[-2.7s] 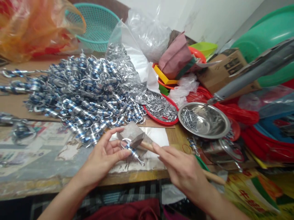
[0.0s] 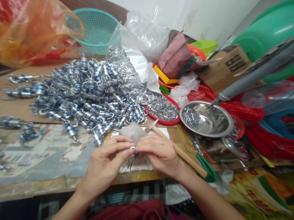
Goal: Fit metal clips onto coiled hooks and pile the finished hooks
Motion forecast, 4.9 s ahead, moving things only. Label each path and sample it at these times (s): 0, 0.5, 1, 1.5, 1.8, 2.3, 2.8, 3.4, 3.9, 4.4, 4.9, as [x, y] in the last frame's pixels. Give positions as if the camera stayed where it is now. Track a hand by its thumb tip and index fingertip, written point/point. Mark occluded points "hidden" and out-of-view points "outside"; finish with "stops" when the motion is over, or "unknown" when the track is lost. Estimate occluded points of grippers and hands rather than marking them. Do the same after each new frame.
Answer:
small hammer with wooden handle: [173, 145] [173, 145] [173, 145] [173, 145] [173, 145] [173, 145] [165, 139] [158, 151] [164, 139] [173, 148] [173, 148]
left hand: [133, 150]/[137, 148] [131, 146]/[131, 148] [135, 152]/[125, 131] [136, 152]/[129, 128] [134, 153]/[129, 127] [135, 153]/[131, 127] [134, 153]/[130, 128] [134, 153]/[130, 128] [133, 152]/[131, 151] [131, 151]/[135, 149] [133, 150]/[135, 140]
right hand: [145, 148]/[134, 152] [144, 158]/[135, 155] [138, 157]/[135, 151] [167, 117]/[161, 112] [165, 114]/[161, 113] [132, 148]/[126, 148] [160, 138]/[160, 133] [168, 159]/[153, 145] [162, 136]/[159, 130] [166, 116]/[162, 113] [139, 144]/[135, 143]

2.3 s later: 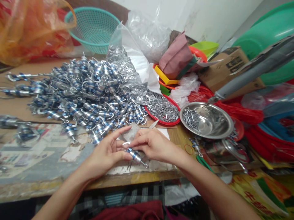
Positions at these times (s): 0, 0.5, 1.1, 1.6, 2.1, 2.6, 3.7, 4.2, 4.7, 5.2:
small hammer with wooden handle: [154, 125] [165, 140] [158, 153] [164, 140] [173, 150] stops
left hand: [134, 155]/[130, 128] [134, 154]/[130, 128] [134, 155]/[130, 128] [133, 154]/[131, 152] [131, 152]/[135, 150] [133, 151]/[135, 141] [129, 149]/[133, 152] [136, 155]/[130, 137] [138, 157]/[126, 131] [136, 156]/[124, 130]
right hand: [131, 149]/[125, 149] [160, 139]/[160, 134] [168, 161]/[153, 146] [162, 137]/[159, 131] [166, 117]/[162, 113] [139, 145]/[135, 144] [146, 163]/[137, 158] [143, 149]/[139, 147] [165, 117]/[162, 109] [162, 118]/[160, 118]

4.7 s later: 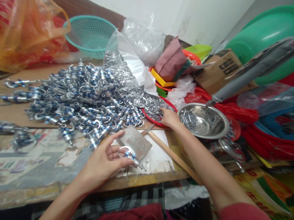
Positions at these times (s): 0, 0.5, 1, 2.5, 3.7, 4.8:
small hammer with wooden handle: [169, 152] [169, 152] [169, 152] [152, 156] [168, 148] [168, 148]
left hand: [135, 159]/[123, 134] [132, 159]/[122, 133] [132, 156]/[123, 133] [132, 157]/[122, 132] [126, 156]/[128, 157] [128, 152]/[134, 152]
right hand: [163, 119]/[159, 111] [159, 120]/[157, 120] [130, 150]/[122, 148] [161, 162]/[145, 145] [159, 111]/[157, 109] [136, 155]/[136, 158]

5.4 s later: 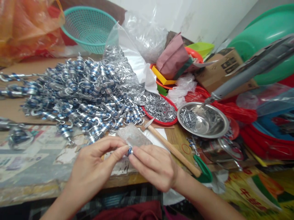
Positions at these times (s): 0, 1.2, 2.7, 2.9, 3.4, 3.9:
left hand: [128, 148]/[128, 151] [129, 152]/[121, 139] stops
right hand: [140, 166]/[129, 160] [167, 112]/[164, 111] [132, 141]/[128, 137] [135, 142]/[129, 139] [137, 149]/[132, 150] [135, 150]/[126, 150]

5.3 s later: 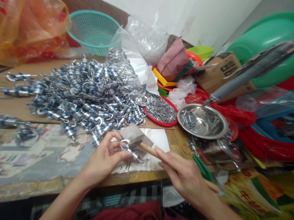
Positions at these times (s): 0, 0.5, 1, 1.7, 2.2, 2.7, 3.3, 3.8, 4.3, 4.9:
blue and silver coiled hook: [133, 152] [59, 156] outside outside outside outside hidden hidden hidden hidden
blue and silver coiled hook: hidden hidden [79, 137] [83, 136] [84, 136] [104, 140] [133, 145] [136, 151] [139, 153] [134, 153]
small hammer with wooden handle: [156, 155] [162, 137] [177, 147] stops
right hand: [165, 162]/[156, 146] [165, 137]/[162, 133] [162, 116]/[161, 116] [163, 115]/[162, 116] [161, 116]/[160, 113] [147, 133]/[146, 126] [138, 145]/[136, 135] [139, 152]/[143, 139] [146, 163]/[135, 161] [150, 136]/[146, 132]

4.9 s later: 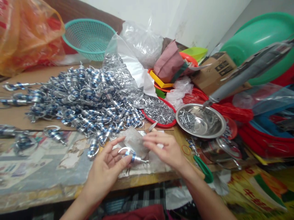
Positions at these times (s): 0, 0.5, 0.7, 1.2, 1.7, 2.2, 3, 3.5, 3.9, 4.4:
small hammer with wooden handle: [175, 150] [175, 150] [175, 150] [175, 150] [161, 138] [174, 148] [167, 152] stops
left hand: [133, 155]/[124, 138] [132, 155]/[123, 134] [131, 155]/[123, 134] [131, 155]/[123, 134] [131, 155]/[123, 134] [131, 155]/[122, 134] [130, 154]/[130, 156] [131, 157]/[134, 155] [130, 156]/[133, 144] [131, 158]/[138, 154]
right hand: [148, 138]/[144, 135] [165, 120]/[160, 117] [165, 116]/[161, 114] [136, 152]/[135, 155] [155, 136]/[153, 132] [168, 154]/[164, 135] [160, 128]/[156, 126] [163, 115]/[160, 116] [140, 153]/[134, 155] [142, 153]/[136, 154]

